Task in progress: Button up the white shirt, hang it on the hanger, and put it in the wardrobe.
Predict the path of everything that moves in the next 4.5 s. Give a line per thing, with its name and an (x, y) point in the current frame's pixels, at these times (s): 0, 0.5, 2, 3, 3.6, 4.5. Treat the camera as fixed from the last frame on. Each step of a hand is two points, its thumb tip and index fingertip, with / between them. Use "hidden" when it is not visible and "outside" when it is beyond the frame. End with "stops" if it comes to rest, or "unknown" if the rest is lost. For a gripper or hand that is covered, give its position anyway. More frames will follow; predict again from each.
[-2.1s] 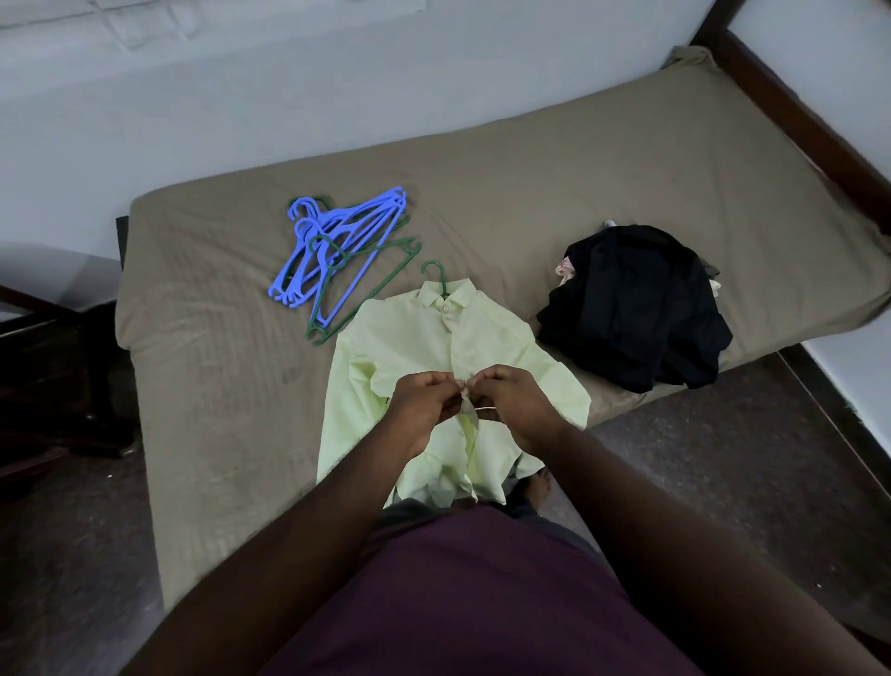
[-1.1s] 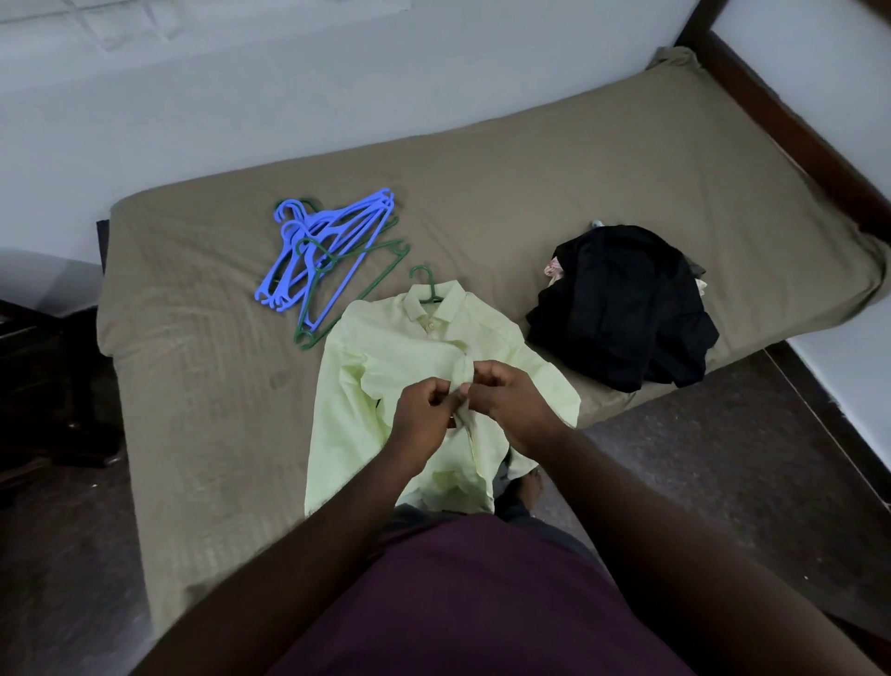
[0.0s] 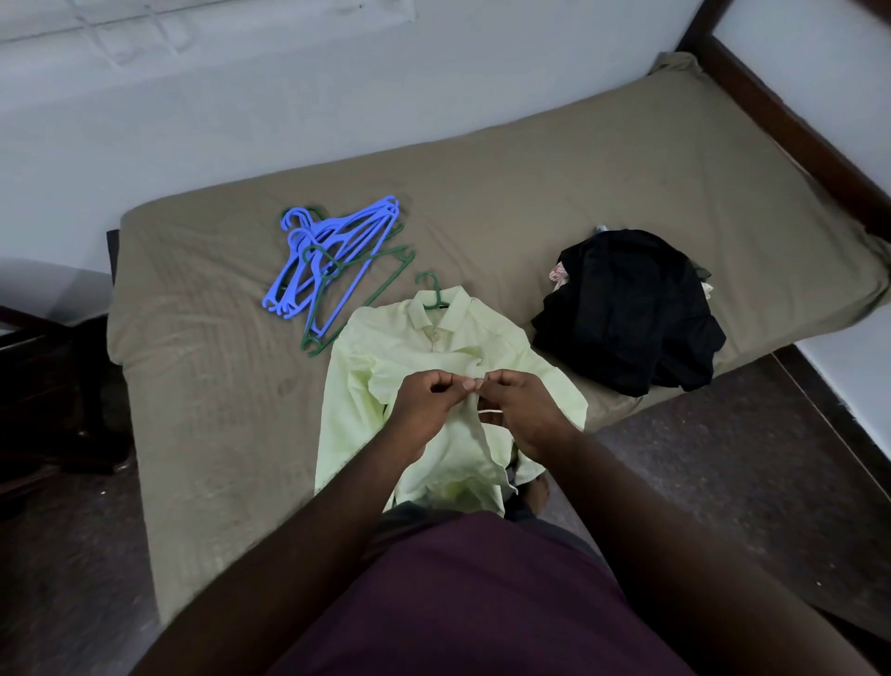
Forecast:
pale green-white button-up shirt: (445, 371) (446, 369) (446, 403) (449, 407) (447, 406) (453, 422)
left hand: (472, 380)/(473, 384) (470, 384)/(467, 388) (405, 333)/(413, 324) (456, 368)/(460, 365) (460, 374)/(465, 370) (463, 384)/(466, 389)
right hand: (475, 384)/(475, 392) (475, 383)/(470, 388) (509, 372)/(505, 378) (470, 363)/(467, 384) (479, 386)/(472, 389) (470, 392)/(483, 397)

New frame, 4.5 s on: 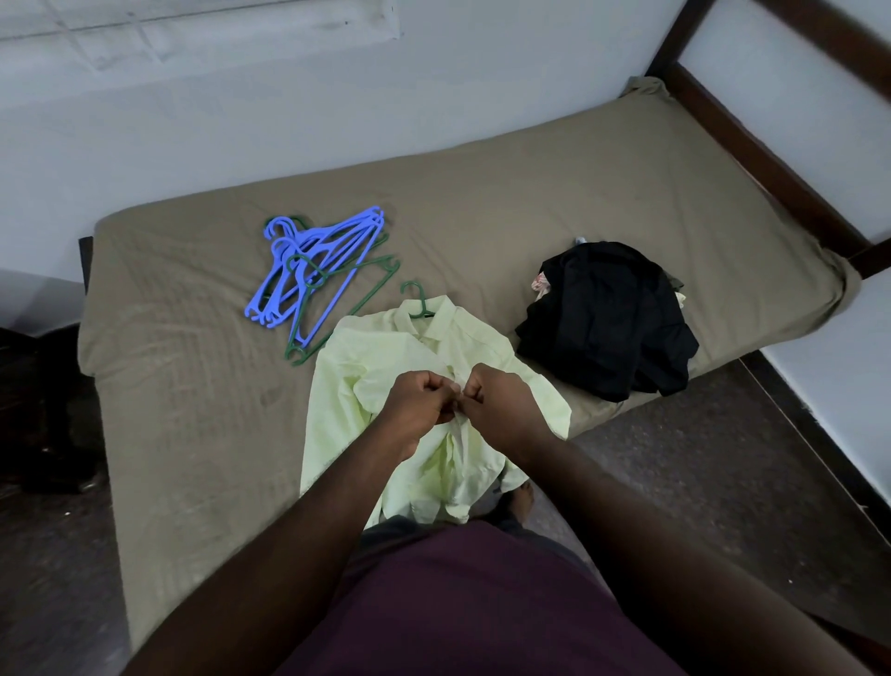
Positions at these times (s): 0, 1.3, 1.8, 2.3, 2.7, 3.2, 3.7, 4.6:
pale green-white button-up shirt: (440, 429) (437, 428) (439, 427) (427, 406) (427, 406) (427, 406) (433, 411) (457, 321)
green plastic hanger: (422, 300) (422, 300) (422, 300) (422, 300) (422, 300) (422, 300) (454, 319) (521, 83)
left hand: (454, 390)/(456, 394) (452, 388)/(456, 381) (447, 380)/(448, 373) (405, 426)/(412, 418) (417, 397)/(410, 398) (422, 377)/(426, 373) (444, 394)/(445, 396) (466, 76)/(459, 161)
right hand: (461, 397)/(473, 401) (462, 387)/(460, 392) (453, 381)/(458, 391) (438, 404)/(439, 413) (464, 346)/(466, 352) (434, 315)/(424, 306) (459, 344)/(453, 333) (523, 133)/(512, 137)

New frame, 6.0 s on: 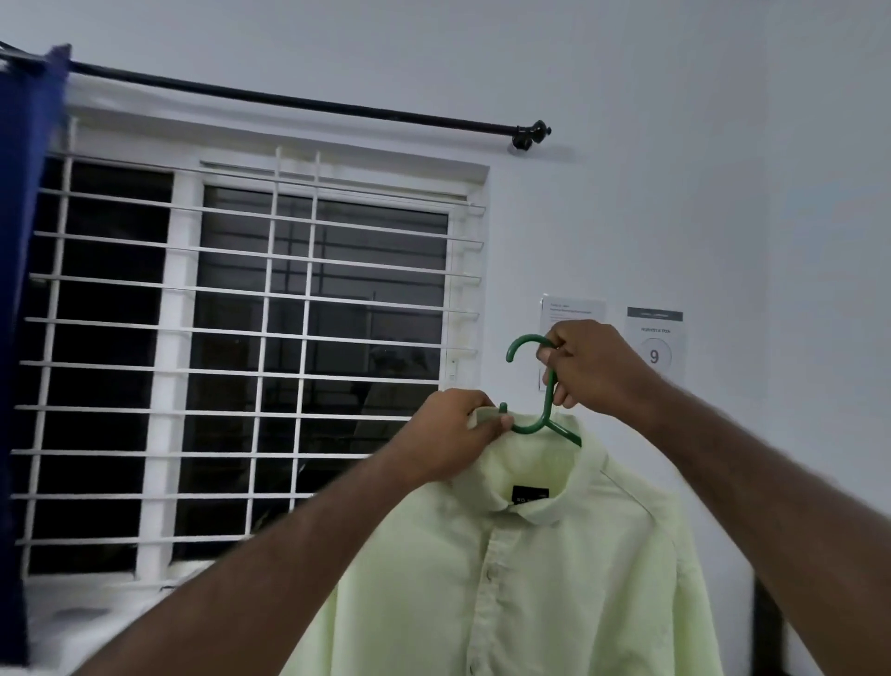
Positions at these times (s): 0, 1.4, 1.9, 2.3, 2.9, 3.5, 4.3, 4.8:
pale green-white button-up shirt: (508, 578) (464, 625) (458, 644) (474, 635) (471, 620) (453, 610) (396, 595) (391, 603)
green plastic hanger: (547, 393) (540, 424) (529, 441) (542, 442) (549, 439) (510, 413) (461, 405) (452, 402)
left hand: (512, 414)/(495, 421) (365, 429)/(324, 473) (372, 512)/(349, 520) (357, 517)/(392, 548) (375, 483)/(351, 505) (416, 433)/(404, 447) (370, 427)/(364, 441) (360, 426)/(352, 438)
right hand: (550, 351)/(544, 365) (538, 353)/(541, 373) (523, 374)/(522, 382) (532, 373)/(529, 376) (551, 374)/(552, 379) (555, 431)/(562, 452) (547, 495)/(541, 500) (548, 516)/(559, 503)

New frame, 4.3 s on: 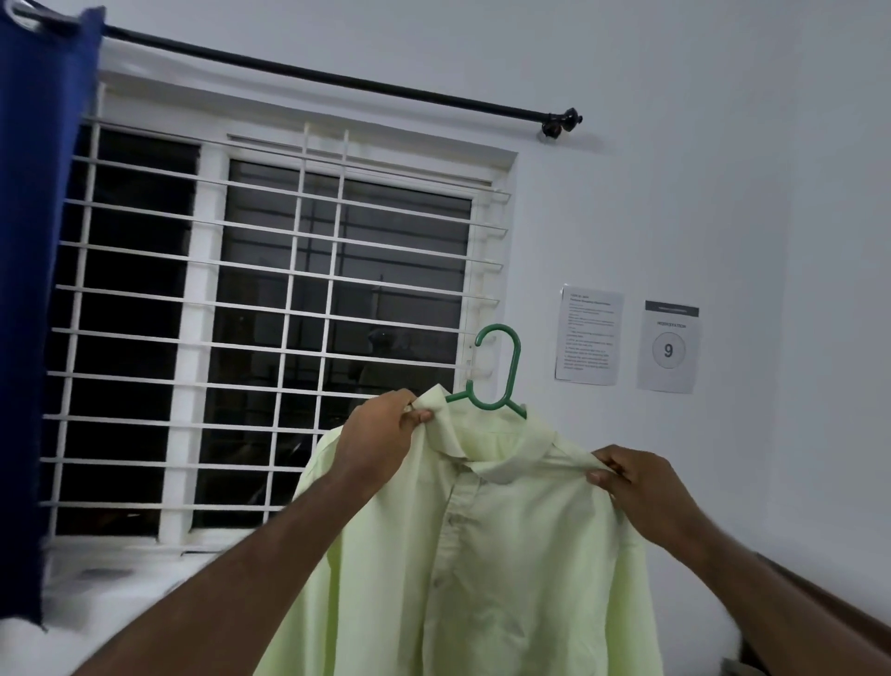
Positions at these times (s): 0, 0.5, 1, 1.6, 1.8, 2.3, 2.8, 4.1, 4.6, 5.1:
pale green-white button-up shirt: (466, 557) (461, 563) (463, 565) (444, 568) (446, 574) (478, 576) (494, 585) (519, 572) (512, 561) (524, 525)
green plastic hanger: (507, 387) (498, 385) (511, 392) (488, 388) (493, 389) (519, 393) (528, 431) (546, 399) (541, 387) (540, 352)
left hand: (424, 405)/(416, 417) (414, 403)/(405, 414) (426, 410)/(412, 421) (407, 408)/(394, 423) (413, 408)/(401, 425) (431, 418)/(425, 426) (469, 456)/(451, 469) (465, 446)/(452, 448) (425, 437)/(423, 434) (415, 431)/(412, 430)
right hand: (591, 475)/(586, 479) (594, 494)/(604, 483) (615, 483)/(605, 481) (593, 510)/(601, 493) (630, 501)/(615, 500) (656, 500)/(645, 494) (561, 472)/(567, 476) (613, 459)/(566, 417) (614, 458)/(627, 465) (645, 412)/(649, 425)

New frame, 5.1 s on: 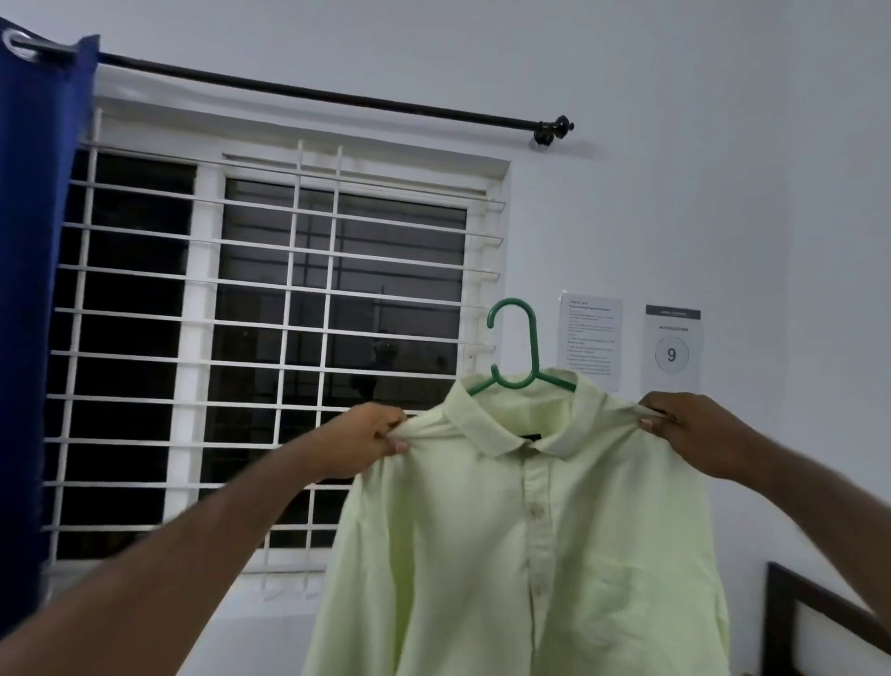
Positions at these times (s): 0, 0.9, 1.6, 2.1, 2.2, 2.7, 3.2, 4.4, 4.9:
pale green-white button-up shirt: (522, 544) (531, 517) (518, 515) (495, 519) (496, 523) (506, 549) (494, 590) outside hidden
green plastic hanger: (533, 362) (561, 337) (563, 336) (526, 341) (530, 344) (541, 374) (519, 366) hidden hidden
left hand: (408, 448)/(404, 447) (410, 403)/(406, 415) (383, 382)/(392, 387) (402, 373)/(394, 386) (406, 374)/(398, 386) (425, 419)/(430, 409) (408, 417)/(403, 422) unknown
right hand: (644, 421)/(648, 435) (666, 408)/(660, 414) (655, 413)/(653, 420) (634, 417)/(637, 424) (644, 419)/(641, 433) (607, 447)/(635, 459) (593, 437)/(602, 437) unknown

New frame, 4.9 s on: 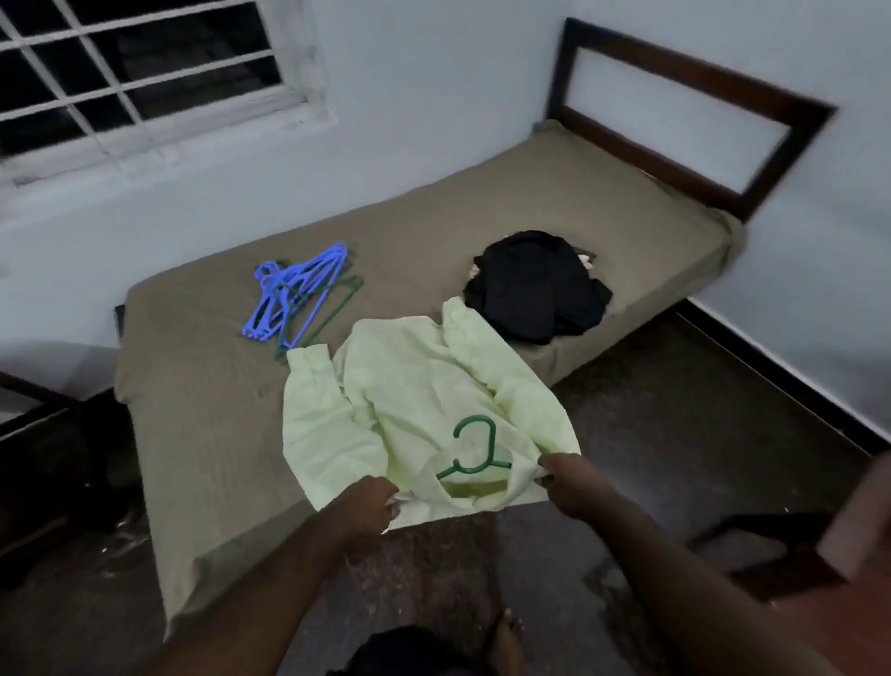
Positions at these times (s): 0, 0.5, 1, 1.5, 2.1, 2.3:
pale green-white button-up shirt: (420, 415) (498, 593) outside hidden hidden hidden
green plastic hanger: (489, 454) outside outside hidden hidden hidden
left hand: (398, 504)/(391, 502) (523, 570)/(519, 562) outside unknown
right hand: (536, 476)/(535, 460) outside outside unknown

